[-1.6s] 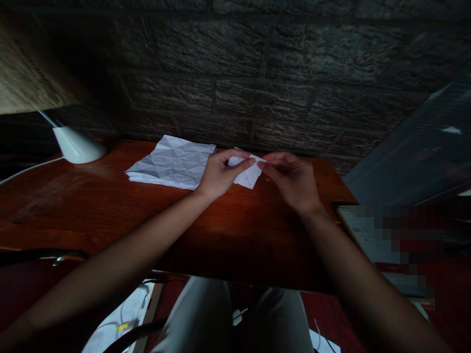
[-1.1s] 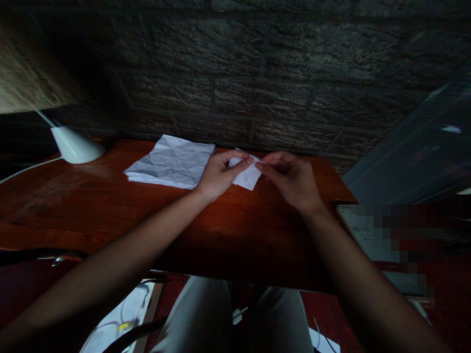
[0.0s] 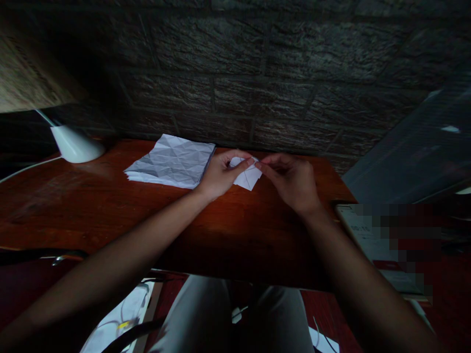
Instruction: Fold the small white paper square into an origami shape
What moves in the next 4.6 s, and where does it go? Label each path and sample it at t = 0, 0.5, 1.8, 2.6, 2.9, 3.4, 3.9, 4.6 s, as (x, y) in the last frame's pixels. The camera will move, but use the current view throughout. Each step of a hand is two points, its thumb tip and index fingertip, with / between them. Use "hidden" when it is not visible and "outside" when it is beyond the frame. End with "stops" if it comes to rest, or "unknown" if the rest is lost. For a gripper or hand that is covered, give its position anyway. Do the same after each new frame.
small folded white paper square: (247, 171) (247, 170) (248, 177) (249, 185) (247, 183) (248, 179) stops
left hand: (254, 162)/(254, 160) (254, 162)/(254, 157) (258, 167)/(256, 164) (255, 171)/(254, 174) (255, 170)/(254, 170) (256, 170)/(256, 162) stops
right hand: (254, 160)/(257, 165) (253, 162)/(256, 165) (252, 164)/(254, 165) (250, 169)/(251, 169) (251, 167)/(253, 169) (255, 163)/(257, 168) (256, 164)/(259, 169) (259, 166)/(262, 171)

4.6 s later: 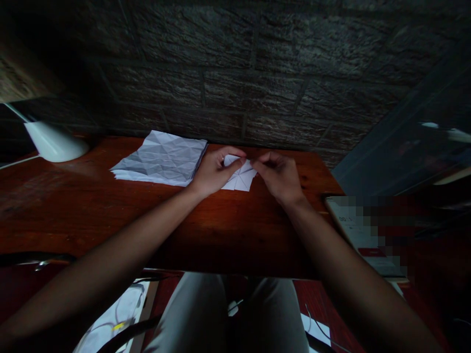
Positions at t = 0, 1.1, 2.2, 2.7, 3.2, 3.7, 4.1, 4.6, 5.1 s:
right hand: (250, 162)/(253, 167) (247, 155)/(247, 163) (246, 157)/(247, 158) (249, 157)/(250, 147) (246, 157)/(248, 156) (248, 154)/(250, 157) (247, 155)/(250, 152) stops

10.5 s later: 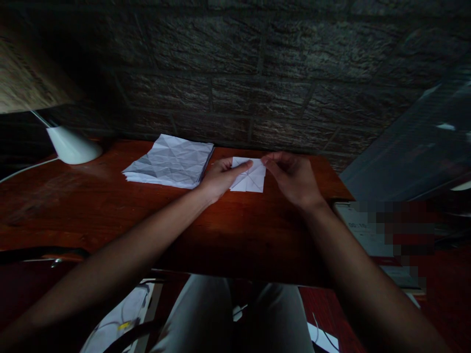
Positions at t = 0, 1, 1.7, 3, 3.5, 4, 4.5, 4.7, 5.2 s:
left hand: (256, 162)/(254, 162) (255, 164)/(253, 165) (255, 162)/(251, 162) (258, 166)/(251, 162) (259, 168)/(252, 163) (260, 171)/(252, 163) (256, 165)/(251, 158) stops
right hand: (259, 156)/(259, 161) (259, 157)/(262, 153) (257, 158)/(261, 155) (253, 165)/(257, 158) (253, 162)/(259, 163) stops

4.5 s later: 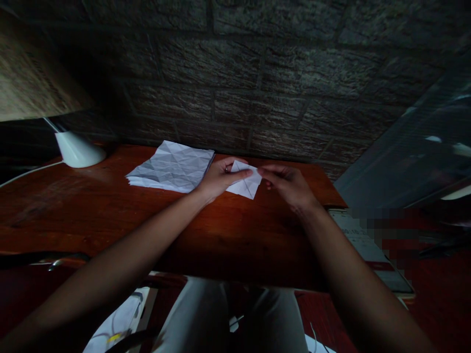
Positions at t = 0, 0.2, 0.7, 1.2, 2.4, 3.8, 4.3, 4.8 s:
small folded white paper square: (244, 179) (245, 177) (243, 175) (246, 172) (241, 169) (248, 170) (246, 174) (249, 170)
left hand: (255, 173)/(249, 166) (256, 178)/(252, 171) (253, 175)/(251, 169) (254, 171)/(252, 163) (251, 167)/(247, 161) (250, 167)/(249, 163) (248, 160)/(248, 161) (248, 163)/(250, 163)

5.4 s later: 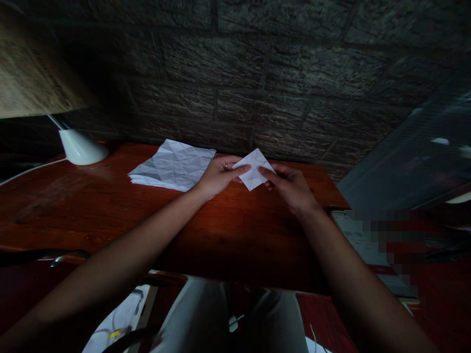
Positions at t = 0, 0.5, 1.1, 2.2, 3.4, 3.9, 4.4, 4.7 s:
small folded white paper square: (254, 170) (246, 181) (250, 188) (250, 190) stops
left hand: (252, 167)/(253, 163) (251, 166)/(251, 165) (256, 172)/(255, 170) (256, 175)/(255, 173) (257, 178)/(256, 175) (256, 177)/(255, 175) (255, 175)/(254, 174) (255, 171)/(255, 175)
right hand: (256, 168)/(256, 172) (248, 180)/(249, 179) (251, 176)/(251, 178) (247, 181)/(249, 188) (247, 181)/(245, 185) stops

